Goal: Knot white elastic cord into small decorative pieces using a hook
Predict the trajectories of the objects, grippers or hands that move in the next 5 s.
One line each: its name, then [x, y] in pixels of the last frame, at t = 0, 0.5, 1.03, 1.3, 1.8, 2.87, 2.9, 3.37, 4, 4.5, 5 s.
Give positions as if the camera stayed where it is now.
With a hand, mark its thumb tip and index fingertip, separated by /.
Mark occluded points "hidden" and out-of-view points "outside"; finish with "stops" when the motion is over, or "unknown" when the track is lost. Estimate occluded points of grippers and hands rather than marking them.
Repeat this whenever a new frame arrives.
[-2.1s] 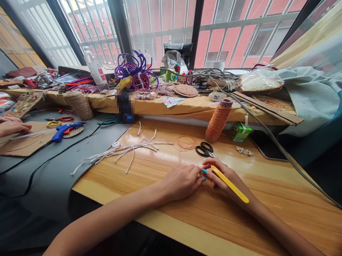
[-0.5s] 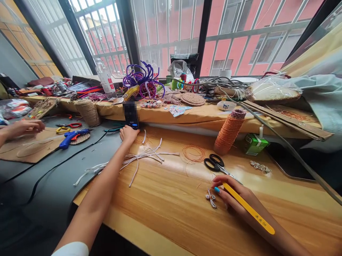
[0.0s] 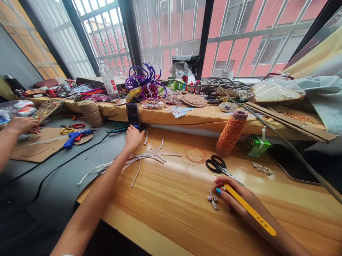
yellow tweezers: [248, 208] [249, 204] [250, 207] [249, 212] [256, 209] [257, 194] [258, 194] [261, 196] [260, 199] [256, 198] [256, 198]
small white knotted cord piece: [213, 200] [212, 195] [212, 191] [213, 191] [209, 183] [210, 191] [210, 191] [209, 186] stops
left hand: [144, 131]/[135, 127] [222, 208]/[211, 195] [213, 194]/[211, 190] [215, 193]/[214, 190] [208, 185]/[208, 188] [208, 195]/[213, 189] [208, 194]/[213, 188] [205, 189]/[212, 182] [169, 146]/[169, 138] [149, 128]/[145, 126] unknown
right hand: [219, 189]/[215, 184] [223, 185]/[219, 180] [221, 187]/[218, 180] [218, 192]/[215, 184] [223, 185]/[214, 186] [227, 181]/[226, 180] [227, 181]/[227, 181] [227, 180]/[224, 177] [225, 183]/[223, 184] [223, 185]/[221, 186] [224, 184]/[221, 186]

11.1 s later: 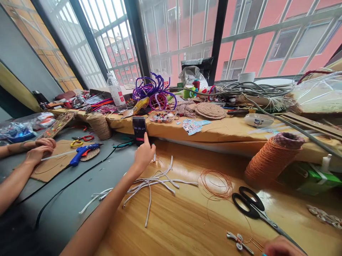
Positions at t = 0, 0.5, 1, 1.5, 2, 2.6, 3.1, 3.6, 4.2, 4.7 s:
yellow tweezers: hidden outside outside outside outside outside outside outside outside [307, 255]
small white knotted cord piece: [239, 242] [237, 238] [239, 236] [234, 232] [234, 242] [229, 252] outside stops
left hand: [152, 145]/[145, 132] [239, 253]/[225, 228] outside/[237, 244] [237, 252]/[238, 229] [233, 252]/[235, 242] [211, 204]/[208, 200] [216, 219]/[215, 214] [207, 204]/[207, 208] [212, 173]/[211, 176] [202, 176]/[205, 171]

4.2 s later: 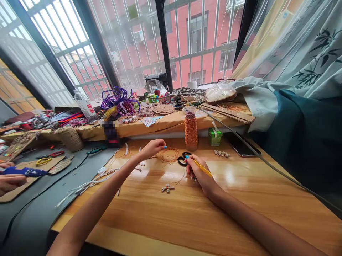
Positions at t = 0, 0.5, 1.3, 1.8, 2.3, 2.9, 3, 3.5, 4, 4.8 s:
yellow tweezers: [200, 166] [199, 165] [198, 164] [199, 164] [202, 166] [196, 165] [196, 166] [192, 168] [193, 173] [192, 179]
small white knotted cord piece: [168, 188] [168, 188] [168, 188] [168, 188] [168, 188] [169, 182] [169, 182] [170, 185] [172, 184] hidden
left hand: [165, 147]/[165, 149] [161, 152]/[163, 149] [170, 154]/[171, 154] [172, 155]/[172, 158] [166, 147]/[168, 146] [165, 182]/[168, 172] [165, 183]/[166, 174] [167, 187]/[172, 184] [165, 184]/[171, 184] [169, 187]/[172, 185]
right hand: [187, 156]/[184, 162] [187, 156]/[185, 163] [187, 156]/[185, 162] [187, 156]/[186, 162] [188, 153]/[184, 159] [177, 164]/[177, 164] [178, 164]/[177, 168] [173, 175]/[178, 182] [173, 175]/[176, 181] [174, 177]/[173, 181]

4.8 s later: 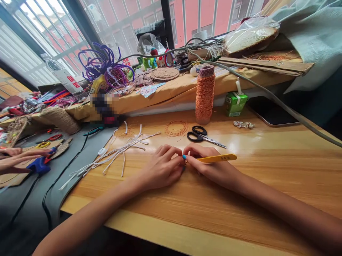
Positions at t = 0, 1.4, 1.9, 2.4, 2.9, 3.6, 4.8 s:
yellow tweezers: [212, 159] [221, 151] [219, 147] [218, 150] [211, 159] [221, 162] [219, 174]
small white knotted cord piece: hidden [182, 165] [179, 164] [180, 167] [184, 169] [186, 164] [179, 157]
left hand: [181, 167]/[184, 164] [175, 167]/[184, 152] [176, 162]/[176, 156] [176, 167]/[177, 161] [179, 169]/[180, 166] [174, 156]/[178, 157] [183, 162]/[186, 167]
right hand: [187, 157]/[186, 162] [189, 148]/[190, 152] [187, 146]/[192, 154] [188, 148]/[187, 150] [186, 159]/[185, 158] [194, 155]/[194, 159] [186, 162]/[192, 167]

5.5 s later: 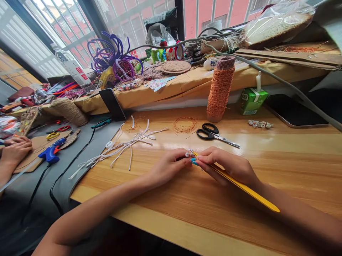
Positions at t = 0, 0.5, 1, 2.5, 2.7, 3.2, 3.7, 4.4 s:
yellow tweezers: [235, 182] [230, 186] hidden [225, 183] [227, 184] [244, 151] [235, 152] [225, 159]
small white knotted cord piece: [189, 154] [189, 155] [189, 156] [187, 154] [187, 153] [187, 156] [187, 161] [188, 162]
left hand: [194, 160]/[196, 165] [194, 160]/[192, 167] [193, 161]/[192, 167] [194, 157]/[197, 163] [193, 157]/[195, 162] [187, 155]/[189, 153] [183, 162]/[188, 158] [178, 162]/[187, 166]

